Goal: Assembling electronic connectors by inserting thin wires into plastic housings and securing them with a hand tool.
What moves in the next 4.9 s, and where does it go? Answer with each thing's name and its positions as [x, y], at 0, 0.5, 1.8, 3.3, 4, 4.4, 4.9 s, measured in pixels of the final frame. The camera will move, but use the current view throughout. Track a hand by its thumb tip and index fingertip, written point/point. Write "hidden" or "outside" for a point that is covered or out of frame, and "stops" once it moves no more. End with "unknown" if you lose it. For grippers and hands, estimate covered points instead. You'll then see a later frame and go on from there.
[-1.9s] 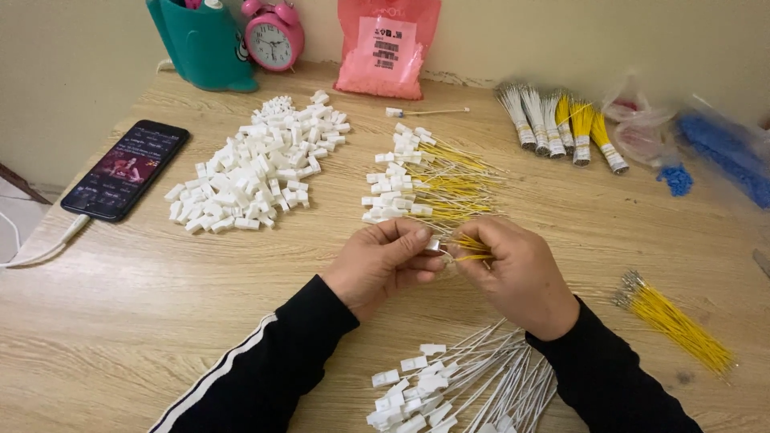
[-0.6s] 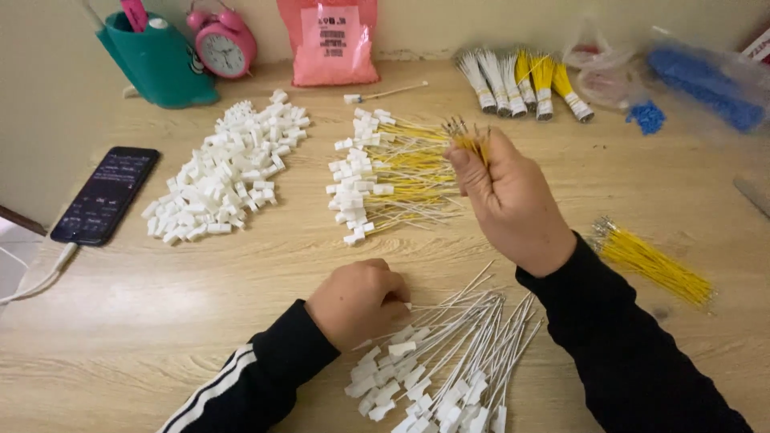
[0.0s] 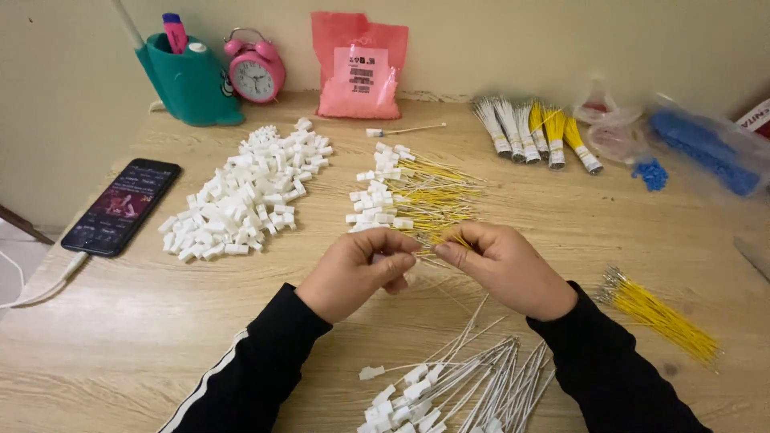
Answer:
white connector with white wire: [413, 253] [401, 253] [398, 245] [405, 253] [417, 260] [411, 249] [413, 255]
left hand: [410, 262]/[416, 251] [403, 250]/[405, 247] [391, 243]/[403, 239] [400, 249]/[408, 246] [410, 255]/[417, 253] [403, 245]/[411, 245] [405, 251]/[412, 249]
right hand: [442, 243]/[437, 256] [427, 249]/[419, 251] [442, 247]/[439, 251] [432, 255]/[430, 255] [427, 254]/[429, 254] [429, 253]/[431, 252] [426, 254]/[431, 259]

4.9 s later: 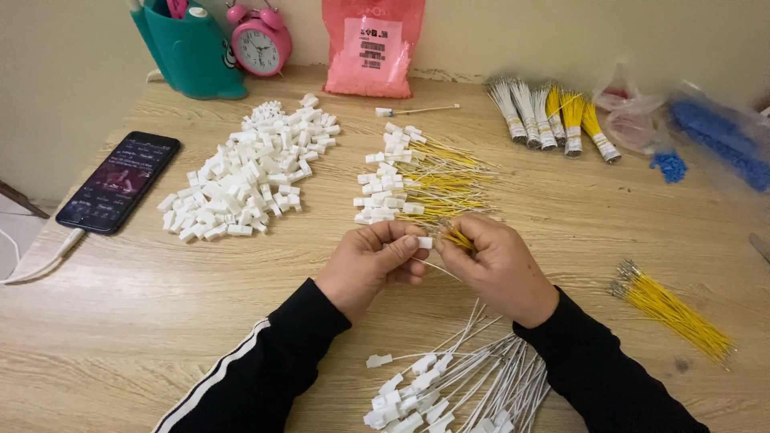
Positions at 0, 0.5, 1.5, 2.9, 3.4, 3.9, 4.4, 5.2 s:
bunch of yellow wires: [457, 238] [487, 193] [466, 224] [462, 242] [456, 234] [529, 172] [492, 199] [485, 224]
white connector with white wire: [425, 243] [380, 233] [403, 233] [419, 236] [427, 238] [381, 258] [381, 258] hidden
left hand: [417, 239]/[424, 236] [400, 217]/[392, 190] [404, 220]/[411, 208] [409, 229]/[420, 222] [420, 234]/[426, 226] [396, 340]/[415, 298] [389, 315]/[386, 313] [413, 279]/[417, 268]
right hand: [439, 242]/[444, 247] [478, 205]/[470, 216] [445, 234]/[437, 231] [445, 241]/[447, 236] [442, 236]/[446, 235] [515, 183]/[507, 190] [478, 210]/[480, 224] [465, 226]/[465, 240]

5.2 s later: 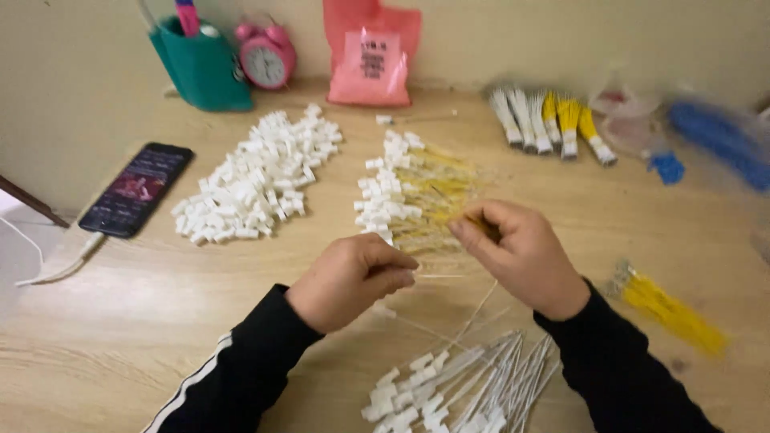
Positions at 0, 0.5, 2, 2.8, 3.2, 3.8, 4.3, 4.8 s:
bunch of yellow wires: [474, 221] [458, 232] [461, 230] [447, 239] [540, 168] [465, 215] [447, 229] [436, 234]
white connector with white wire: [407, 275] [409, 242] [406, 234] [416, 242] [380, 255] hidden hidden hidden
white connector with white wire: [384, 310] [384, 310] [384, 310] [384, 310] [384, 310] [386, 265] [397, 230] [397, 237]
left hand: [407, 274]/[412, 265] [414, 235]/[416, 232] [397, 224]/[411, 219] [408, 231]/[415, 226] [399, 217]/[397, 192] [390, 278]/[392, 266] [408, 231]/[411, 223] [417, 238]/[421, 236]
right hand: [454, 223]/[456, 237] [439, 237]/[434, 236] [444, 237]/[443, 235] [428, 247]/[427, 240] [518, 170]/[502, 178] [464, 210]/[455, 233] [447, 235]/[446, 252] [432, 235]/[426, 243]

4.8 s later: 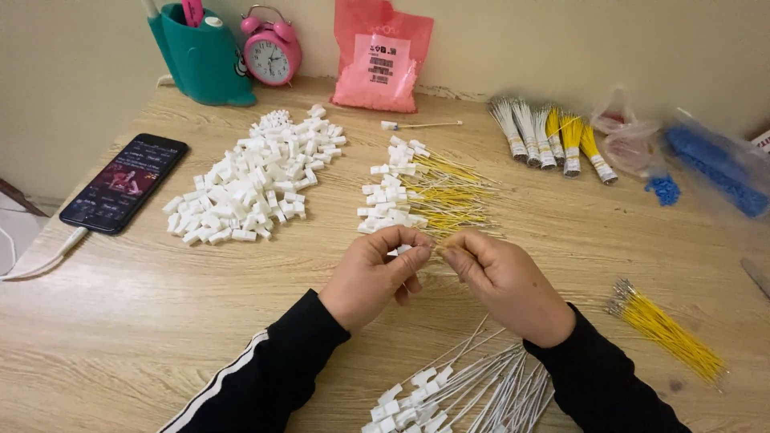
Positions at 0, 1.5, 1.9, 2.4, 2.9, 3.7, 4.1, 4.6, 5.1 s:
bunch of yellow wires: [448, 249] [473, 252] [469, 254] [467, 258] [468, 260] [469, 247] [551, 195] [529, 213] [517, 223]
white connector with white wire: [405, 250] [418, 249] [415, 253] [417, 255] [422, 256] [428, 252] [388, 249] [340, 246] [340, 246]
white connector with white wire: hidden hidden hidden hidden hidden hidden [429, 376] [427, 369] [399, 370]
left hand: [427, 252]/[430, 250] [411, 245]/[426, 226] [415, 252]/[427, 226] [411, 256]/[423, 224] [416, 255]/[420, 221] [427, 251]/[427, 220] [417, 281]/[422, 258] [428, 384]/[421, 357] [405, 371]/[387, 356]
right hand: [444, 250]/[436, 258] [455, 258]/[454, 252] [454, 261]/[452, 254] [458, 266]/[455, 258] [455, 265]/[452, 260] [451, 247]/[450, 246] [537, 204]/[522, 192] [500, 219]/[502, 235] [493, 223]/[500, 241]

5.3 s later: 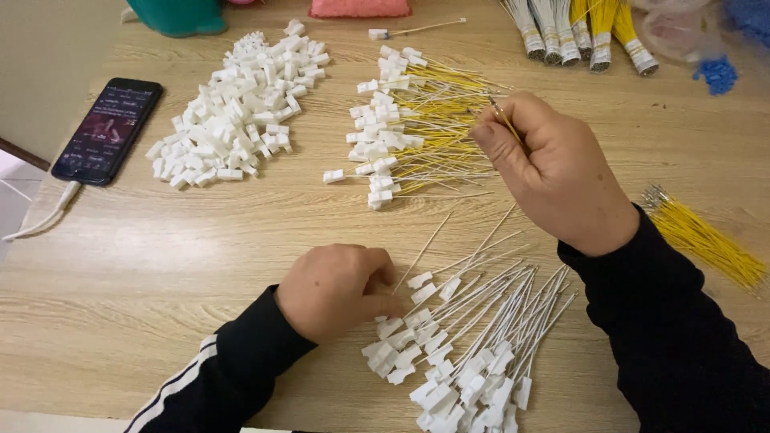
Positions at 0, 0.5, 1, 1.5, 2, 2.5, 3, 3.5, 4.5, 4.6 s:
bunch of yellow wires: [508, 121] [493, 148] [469, 160] [471, 161] [486, 155] [483, 169] [476, 179] [464, 188] [546, 109] [541, 110]
white connector with white wire: [387, 297] [362, 288] [398, 169] [407, 171] [407, 159] [407, 161] [410, 163] [416, 167] [342, 165] [342, 165]
left hand: [402, 309]/[380, 291] [371, 301]/[353, 295] [415, 178]/[418, 160] [421, 175]/[428, 164] [400, 156]/[417, 148] [398, 150]/[417, 152] [399, 149]/[417, 153] [407, 158]/[418, 162] [400, 347]/[379, 313] [400, 340]/[392, 310]
right hand: [480, 128]/[491, 150] [464, 156]/[459, 167] [450, 165]/[441, 166] [444, 166]/[437, 161] [455, 159]/[448, 146] [448, 156]/[447, 147] [445, 162]/[439, 154] [440, 166]/[438, 162] [504, 103]/[505, 106] [500, 108]/[496, 110]

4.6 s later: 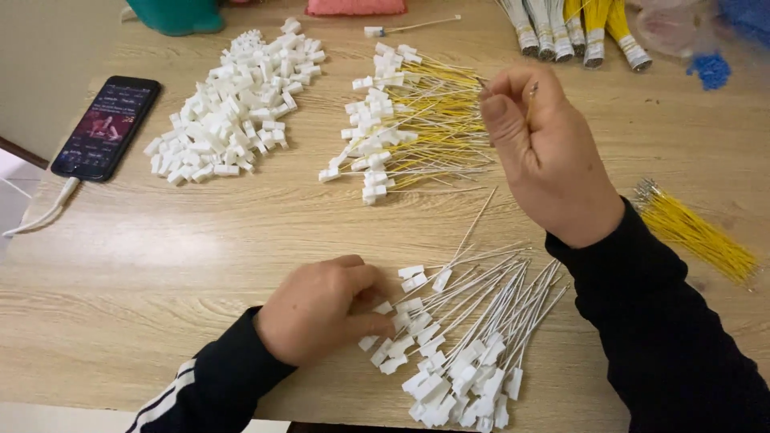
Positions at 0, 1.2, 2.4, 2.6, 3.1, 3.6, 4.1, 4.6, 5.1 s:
bunch of yellow wires: [529, 103] [485, 141] [451, 163] [447, 164] [443, 167] [437, 176] [434, 175] [437, 170] [441, 162]
white connector with white wire: [383, 308] [369, 242] [391, 167] [395, 170] [395, 170] [399, 174] [403, 178] [405, 173] [408, 164]
left hand: [395, 333]/[387, 304] [374, 247]/[374, 240] [383, 164]/[395, 147] [386, 170]/[398, 150] [383, 168]/[395, 153] [389, 171]/[399, 155] [394, 172]/[400, 157] [395, 168]/[398, 158] [398, 161]/[399, 142]
right hand: [489, 101]/[486, 104] [453, 142]/[467, 169] [435, 167]/[430, 169] [432, 171]/[429, 173] [430, 167]/[428, 169] [426, 173]/[424, 177] [420, 178]/[420, 181] [427, 167]/[423, 170] [424, 155]/[419, 159]

